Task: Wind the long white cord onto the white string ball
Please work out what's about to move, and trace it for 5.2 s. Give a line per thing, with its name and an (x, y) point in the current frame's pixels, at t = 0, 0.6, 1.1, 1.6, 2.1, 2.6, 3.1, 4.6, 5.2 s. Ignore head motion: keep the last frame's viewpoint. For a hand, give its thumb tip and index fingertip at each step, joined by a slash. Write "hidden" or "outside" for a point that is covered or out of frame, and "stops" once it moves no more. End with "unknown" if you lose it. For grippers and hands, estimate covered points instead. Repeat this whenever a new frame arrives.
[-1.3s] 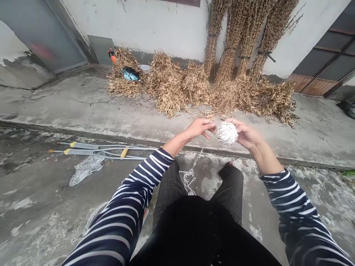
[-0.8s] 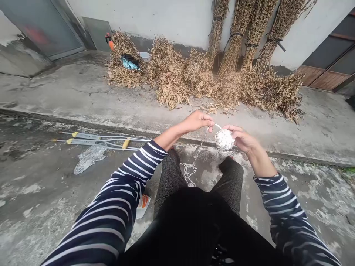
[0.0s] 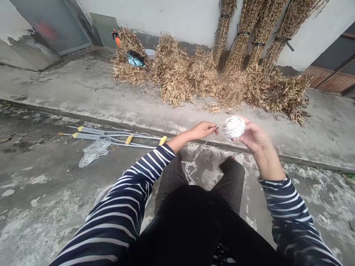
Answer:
white string ball: (234, 127) (240, 117) (249, 102) (263, 95) (250, 91) (252, 100) (250, 96) (251, 146) (317, 134)
long white cord: (194, 160) (197, 158) (206, 161) (198, 156) (205, 163) (206, 157) (208, 155) (196, 163) (198, 147)
left hand: (216, 130)/(217, 136) (212, 135)/(213, 140) (232, 123)/(228, 126) (210, 138)/(206, 145) (231, 113)/(232, 103) (231, 109)/(229, 112) (223, 131)/(219, 137) (209, 142)/(206, 145) (207, 124)/(206, 126)
right hand: (240, 128)/(233, 117) (247, 121)/(243, 109) (247, 110)/(249, 93) (259, 102)/(273, 89) (244, 102)/(256, 87) (254, 105)/(250, 89) (244, 107)/(251, 91) (255, 152)/(253, 137) (326, 151)/(345, 129)

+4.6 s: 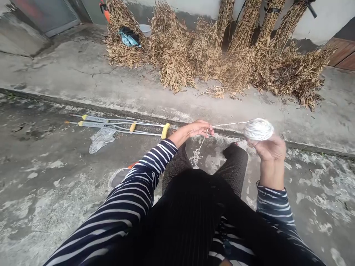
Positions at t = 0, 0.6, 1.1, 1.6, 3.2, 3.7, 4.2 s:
white string ball: (258, 130) (340, 114) outside outside hidden hidden outside
long white cord: (200, 148) (202, 132) (207, 131) (203, 141) (210, 133) (208, 137) (212, 138)
left hand: (213, 127)/(210, 131) (211, 108)/(210, 111) (219, 105)/(217, 109) (216, 117)/(216, 117) (222, 119)/(220, 123) (216, 129)/(215, 134) (224, 97)/(226, 90)
right hand: (263, 136)/(261, 121) (348, 133)/outside unknown

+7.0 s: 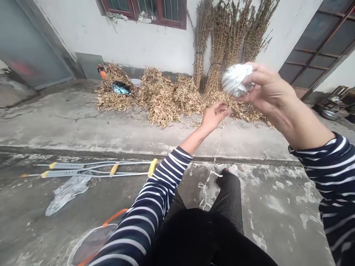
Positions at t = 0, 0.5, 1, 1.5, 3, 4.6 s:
white string ball: (237, 80) (238, 100) (230, 132) (219, 150) (209, 161) hidden
long white cord: (214, 161) (208, 160) (198, 171) (201, 185) (195, 184) (193, 179)
left hand: (231, 111)/(228, 104) (220, 128)/(220, 134) (201, 156)/(201, 157) (213, 153)/(214, 153) (203, 157)/(203, 163) (202, 167)/(202, 163)
right hand: (239, 86)/(241, 69) (240, 102)/(240, 92) (233, 137)/(233, 125) (222, 154)/(223, 143) (211, 167)/(206, 156) unknown

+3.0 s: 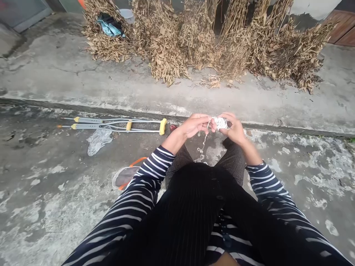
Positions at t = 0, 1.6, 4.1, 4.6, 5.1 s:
long white cord: (204, 145) (201, 139) (193, 104) (193, 127) (204, 131)
left hand: (214, 118)/(213, 125) (210, 129)/(211, 125) (189, 92)/(194, 94) (189, 116)/(190, 123) (207, 118)/(207, 118)

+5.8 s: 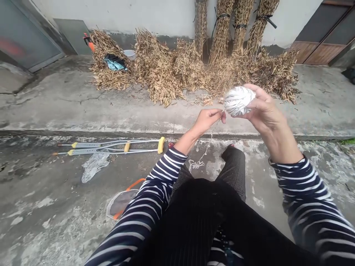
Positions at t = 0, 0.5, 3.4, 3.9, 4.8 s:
white string ball: (239, 101) (250, 117) (314, 7) (230, 112) (220, 138)
long white cord: (205, 153) (199, 158) (203, 148) (202, 157) (201, 154)
left hand: (225, 112)/(224, 121) (204, 143)/(205, 149) (212, 135)/(211, 138) (222, 116)/(222, 109) (208, 119)/(209, 125)
right hand: (242, 105)/(244, 87) (250, 123)/(253, 110) (288, 42)/(301, 5) (235, 114)/(229, 102) (224, 144)/(221, 124)

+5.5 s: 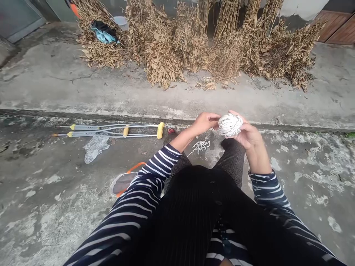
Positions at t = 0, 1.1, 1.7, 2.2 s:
white string ball: (230, 125) (234, 104) (223, 120) (218, 134)
left hand: (223, 122)/(224, 121) (220, 129)/(215, 135) (217, 119)/(214, 125) (218, 117)/(212, 121)
right hand: (235, 128)/(228, 112) (230, 110)/(240, 100) (222, 127)/(222, 117) (221, 138)/(219, 123)

